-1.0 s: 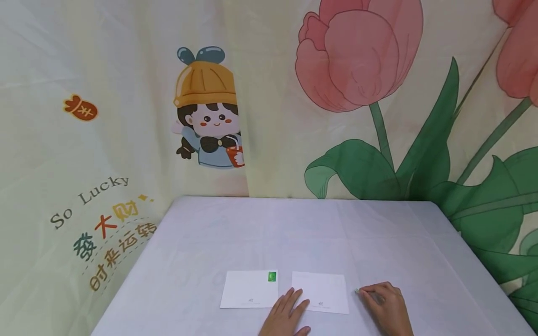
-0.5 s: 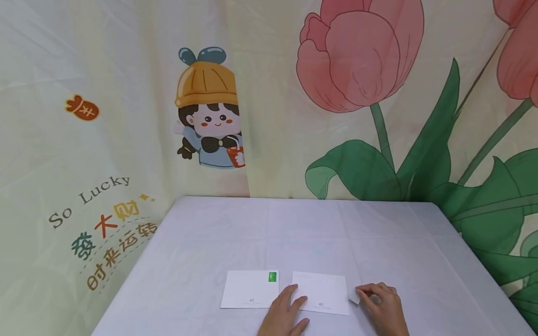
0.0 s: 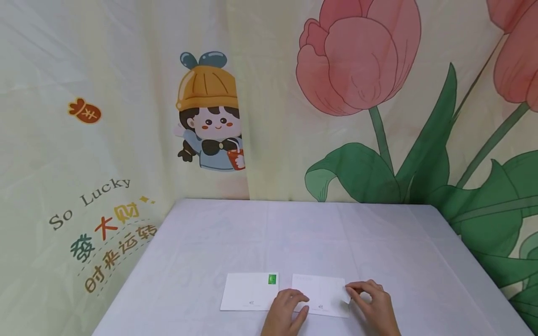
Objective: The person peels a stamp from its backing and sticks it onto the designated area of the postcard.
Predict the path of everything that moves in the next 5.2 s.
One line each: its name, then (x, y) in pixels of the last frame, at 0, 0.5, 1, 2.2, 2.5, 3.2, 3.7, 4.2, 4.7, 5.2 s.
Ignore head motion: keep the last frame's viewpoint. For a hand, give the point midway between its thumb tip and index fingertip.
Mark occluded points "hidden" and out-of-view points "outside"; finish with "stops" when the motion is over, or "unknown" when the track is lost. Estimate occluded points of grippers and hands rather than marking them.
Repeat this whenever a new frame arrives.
green postage stamp: (345, 295) (323, 295) (314, 298) (315, 299) (314, 302) (313, 302) (312, 300) (313, 300) stops
white stamp backing paper: (345, 295) (323, 295) (314, 298) (315, 299) (314, 302) (313, 302) (312, 300) (313, 299) (317, 294) (325, 285)
right hand: (332, 284) (310, 284) (301, 287) (299, 287) (297, 290) (296, 290) (299, 292) (301, 290) (306, 284) (316, 278)

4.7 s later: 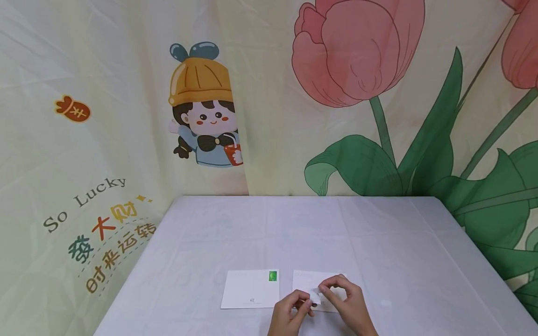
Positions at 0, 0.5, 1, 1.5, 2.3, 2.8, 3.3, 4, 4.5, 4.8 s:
white stamp backing paper: (317, 292) (325, 282) (360, 278) (380, 283) (382, 292) stops
right hand: (305, 282) (316, 276) (349, 270) (369, 276) (372, 286) (373, 287) (372, 288) (374, 287) (339, 277) (313, 284)

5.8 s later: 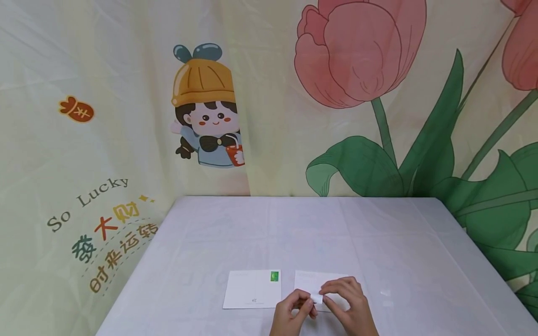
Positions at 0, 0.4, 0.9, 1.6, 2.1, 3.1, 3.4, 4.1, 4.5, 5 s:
green postage stamp: (317, 298) (313, 299) (312, 304) (327, 293) (343, 273) (344, 281) stops
left hand: (299, 297) (294, 294) (292, 291) (307, 280) (323, 262) (324, 270) stops
right hand: (307, 290) (303, 296) (301, 301) (315, 292) (332, 273) (334, 282) stops

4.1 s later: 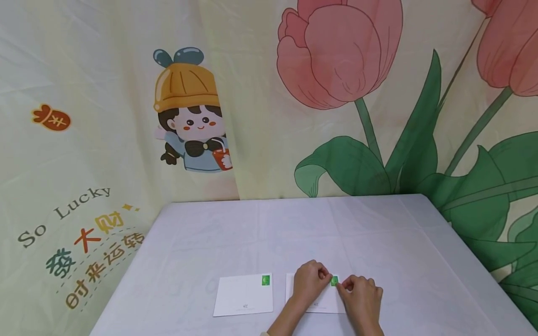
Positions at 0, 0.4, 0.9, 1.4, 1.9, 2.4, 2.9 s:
left hand: (314, 272) (314, 271) (314, 269) (311, 268) (299, 287) (300, 306) (300, 308)
right hand: (325, 283) (325, 283) (325, 284) (326, 286) (317, 279) (309, 287) (308, 288)

